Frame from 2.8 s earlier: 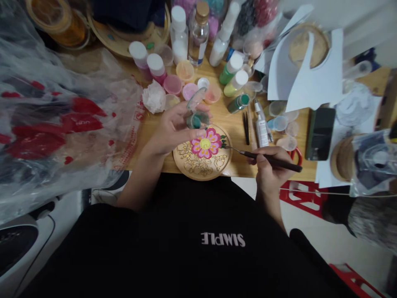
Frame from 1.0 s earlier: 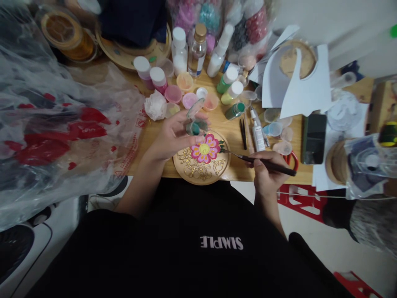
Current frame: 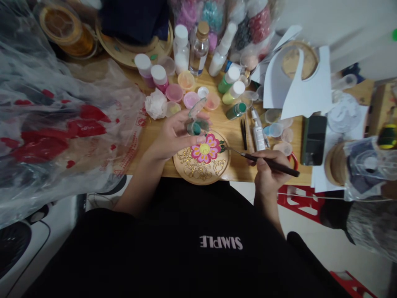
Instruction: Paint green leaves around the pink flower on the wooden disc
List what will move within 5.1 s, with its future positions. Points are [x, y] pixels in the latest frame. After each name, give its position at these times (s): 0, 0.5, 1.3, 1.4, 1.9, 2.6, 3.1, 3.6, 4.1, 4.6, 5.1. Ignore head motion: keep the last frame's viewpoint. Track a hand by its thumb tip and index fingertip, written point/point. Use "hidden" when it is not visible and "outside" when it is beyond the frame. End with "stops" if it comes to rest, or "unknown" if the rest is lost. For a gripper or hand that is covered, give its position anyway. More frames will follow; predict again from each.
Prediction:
small clear lidded cup of green paint: [197, 126] [196, 127] [197, 127] [197, 127] [196, 127] [196, 127] [195, 126] [195, 127] [198, 128] [227, 143] [239, 149]
palette knife with dark wooden handle: [262, 161] [263, 162] [261, 162] [261, 162] [261, 161] [260, 159] [260, 158] [259, 159] [265, 159] [313, 179] [304, 172]
left hand: [208, 143]/[206, 121] [207, 143]/[207, 121] [206, 142]/[207, 121] [206, 142]/[207, 121] [206, 143]/[206, 121] [206, 142]/[207, 121] [207, 143]/[207, 122] [207, 145]/[206, 122] [207, 148]/[207, 124] [235, 168]/[248, 139] [248, 175]/[257, 150]
right hand: [257, 157]/[255, 157] [258, 158]/[256, 158] [255, 158]/[253, 159] [255, 158]/[253, 159] [255, 157]/[254, 157] [255, 155]/[253, 156] [255, 154]/[253, 154] [254, 155]/[252, 155] [262, 155]/[261, 155] [297, 174]/[289, 169] [298, 166]/[297, 167]

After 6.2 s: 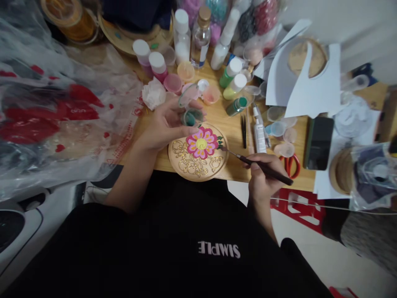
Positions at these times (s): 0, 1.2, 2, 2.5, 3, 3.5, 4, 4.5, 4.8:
right hand: [252, 161]/[250, 161] [251, 161]/[248, 161] [251, 162]/[248, 162] [252, 161]/[250, 160] [250, 160]/[248, 159] [253, 160]/[252, 158] [252, 160]/[249, 160] [260, 160]/[259, 159] [256, 159]/[253, 158]

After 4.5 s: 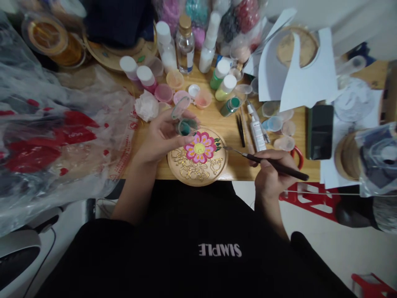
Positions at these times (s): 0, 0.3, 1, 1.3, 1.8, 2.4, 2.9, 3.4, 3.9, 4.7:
small clear lidded cup of green paint: [185, 126] [185, 126] [186, 126] [186, 128] [198, 142] [204, 145] [187, 127] [186, 129] stops
palette knife with dark wooden handle: [264, 161] [260, 161] [259, 160] [269, 159] [260, 165] [268, 160] [265, 162] [258, 162] stops
left hand: [195, 146]/[194, 120] [196, 145]/[193, 120] [196, 146]/[193, 120] [198, 148]/[195, 122] [205, 166]/[212, 136] [212, 170]/[221, 144] [198, 145]/[196, 121] [198, 148]/[197, 124] stops
right hand: [259, 159]/[258, 158] [256, 158]/[252, 157] [254, 158]/[250, 158] [267, 156]/[265, 156] [244, 160]/[239, 157] [263, 156]/[259, 158] [260, 159]/[260, 157] [251, 158]/[248, 158] stops

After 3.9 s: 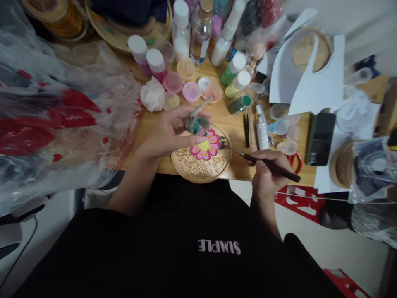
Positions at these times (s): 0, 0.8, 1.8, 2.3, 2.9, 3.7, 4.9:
small clear lidded cup of green paint: [197, 125] [197, 125] [198, 124] [201, 123] [240, 113] [228, 115] [228, 115]
palette knife with dark wooden handle: [262, 162] [263, 162] [263, 163] [267, 164] [273, 167] [263, 172] [260, 170]
left hand: [207, 144]/[209, 121] [207, 145]/[209, 121] [208, 143]/[207, 119] [207, 142]/[209, 117] [240, 128]/[248, 114] [227, 132]/[239, 117] [227, 132]/[238, 117]
right hand: [256, 159]/[253, 158] [257, 159]/[254, 157] [257, 159]/[252, 158] [260, 159]/[257, 158] [270, 164]/[271, 163] [258, 167]/[256, 165] [256, 165]/[254, 163]

